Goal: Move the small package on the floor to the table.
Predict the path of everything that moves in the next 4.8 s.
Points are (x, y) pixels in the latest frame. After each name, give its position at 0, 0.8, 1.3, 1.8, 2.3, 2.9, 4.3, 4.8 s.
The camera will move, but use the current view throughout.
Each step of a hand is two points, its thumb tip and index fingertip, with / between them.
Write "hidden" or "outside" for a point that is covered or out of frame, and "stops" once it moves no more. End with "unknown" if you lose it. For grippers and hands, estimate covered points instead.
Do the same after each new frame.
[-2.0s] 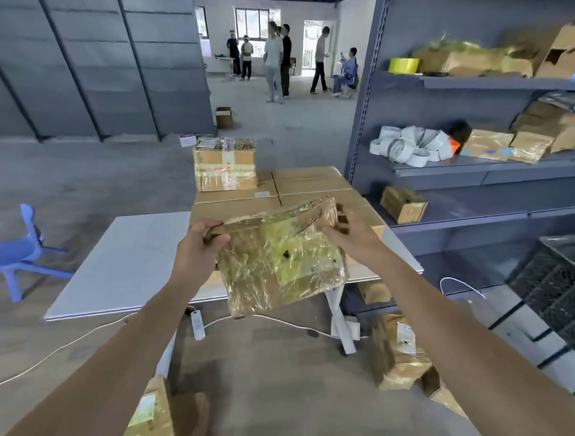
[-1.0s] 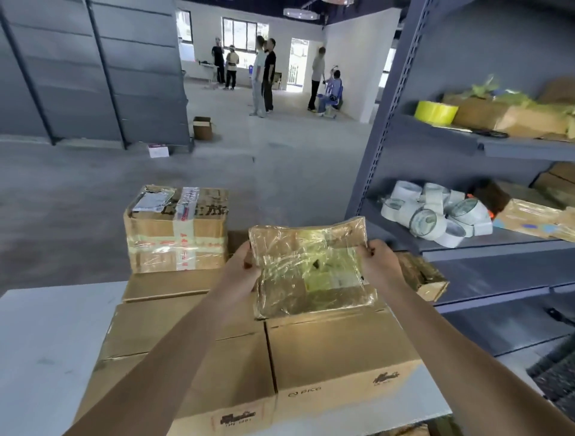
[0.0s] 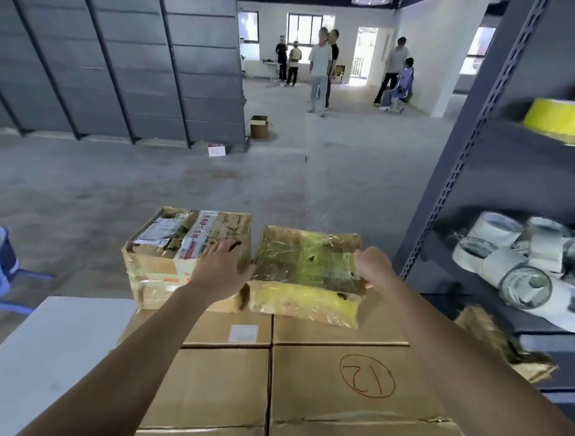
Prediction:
wide yellow-taped parcel: (307, 275) (296, 265) (299, 264) (296, 263) (301, 265) (294, 273) stops
left hand: (254, 263)/(244, 247) (254, 278)/(247, 255) (278, 284)/(276, 258) (306, 281)/(310, 255) (309, 298)/(312, 267) outside/(220, 411) unknown
right hand: (359, 252)/(358, 270) (338, 240)/(340, 250) (355, 298)/(345, 298) (342, 303)/(340, 299) (351, 312)/(347, 307) outside unknown

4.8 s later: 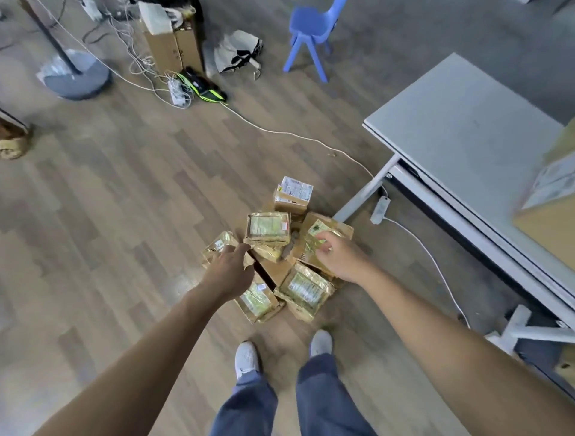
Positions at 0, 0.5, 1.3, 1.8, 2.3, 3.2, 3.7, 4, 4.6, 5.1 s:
small taped parcel with red sticker: (268, 228) (268, 228) (331, 207) outside outside outside outside outside outside outside
left hand: (250, 267)/(247, 245) (249, 236)/(240, 226) (315, 222)/(309, 227) outside outside outside outside outside outside outside
right hand: (317, 247)/(312, 237) (291, 229)/(294, 230) (356, 197)/(363, 198) outside unknown

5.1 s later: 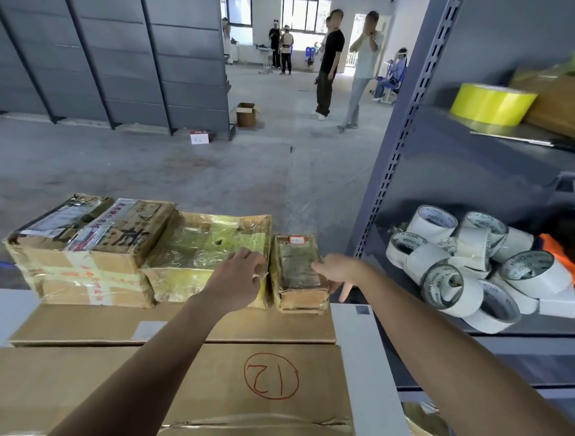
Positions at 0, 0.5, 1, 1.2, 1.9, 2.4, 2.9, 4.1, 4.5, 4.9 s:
left hand: (258, 273)/(266, 265) (259, 274)/(265, 262) (258, 274)/(265, 261) (256, 276)/(263, 263) (211, 341)/(224, 310) outside unknown
right hand: (311, 264)/(321, 268) (311, 277)/(318, 280) (335, 269)/(332, 273) (332, 265)/(329, 270) (267, 321)/(275, 307) outside unknown

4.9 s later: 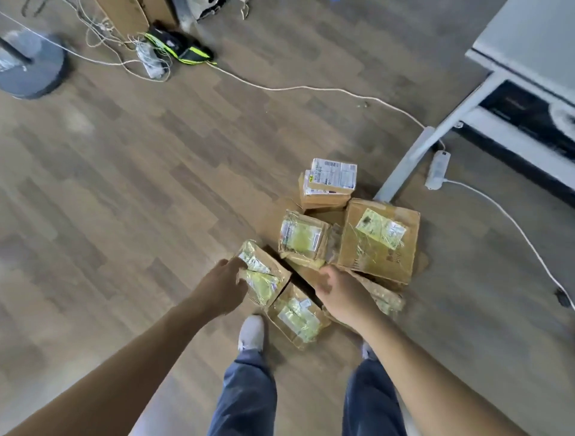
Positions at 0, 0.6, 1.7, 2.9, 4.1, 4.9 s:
box with split yellow-white label: (261, 273) (259, 276) outside hidden hidden hidden
left hand: (241, 282)/(244, 266) (236, 264)/(236, 255) outside unknown
right hand: (315, 281)/(318, 269) (281, 277)/(292, 267) outside unknown

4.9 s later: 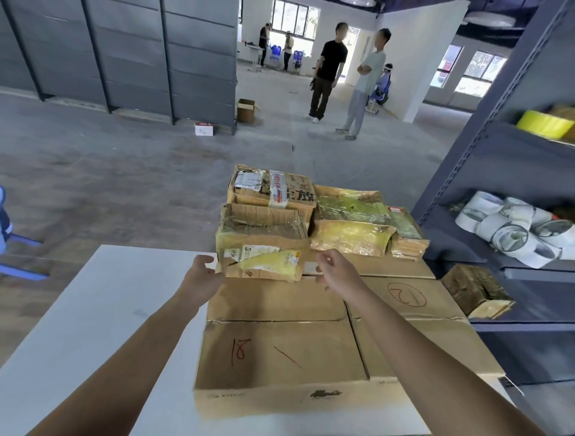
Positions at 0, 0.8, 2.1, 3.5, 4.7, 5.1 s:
box with white barcode label: outside outside outside outside outside (312, 350)
left hand: (223, 276)/(214, 260) outside outside outside outside (267, 378)/(266, 335)
right hand: (316, 253)/(315, 257) outside outside outside outside (365, 375)/(355, 364)

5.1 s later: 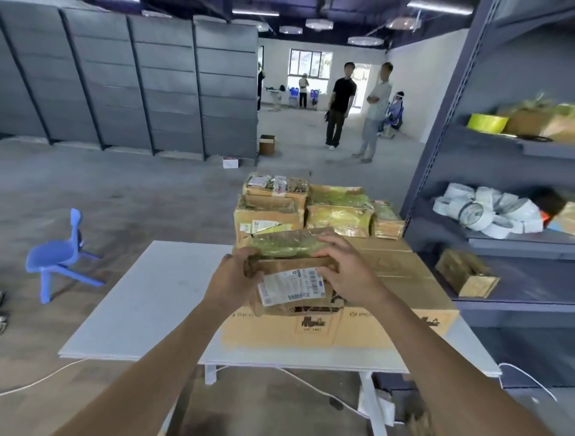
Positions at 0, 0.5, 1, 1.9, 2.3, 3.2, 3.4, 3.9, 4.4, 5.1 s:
box with white barcode label: (292, 272) (337, 236) (330, 232) (328, 232) (327, 229) (327, 229) (327, 229) (327, 229) hidden hidden
left hand: (258, 270)/(258, 248) (311, 230)/(317, 218) (291, 220)/(292, 208) (298, 221)/(300, 207) (306, 224)/(311, 212) (236, 376)/(237, 346) outside/(174, 414) outside outside outside
right hand: (317, 269)/(309, 259) (357, 232)/(355, 226) (349, 224)/(348, 220) (348, 216)/(350, 210) (359, 232)/(365, 228) (297, 344)/(291, 330) (248, 389)/(243, 371) outside outside outside

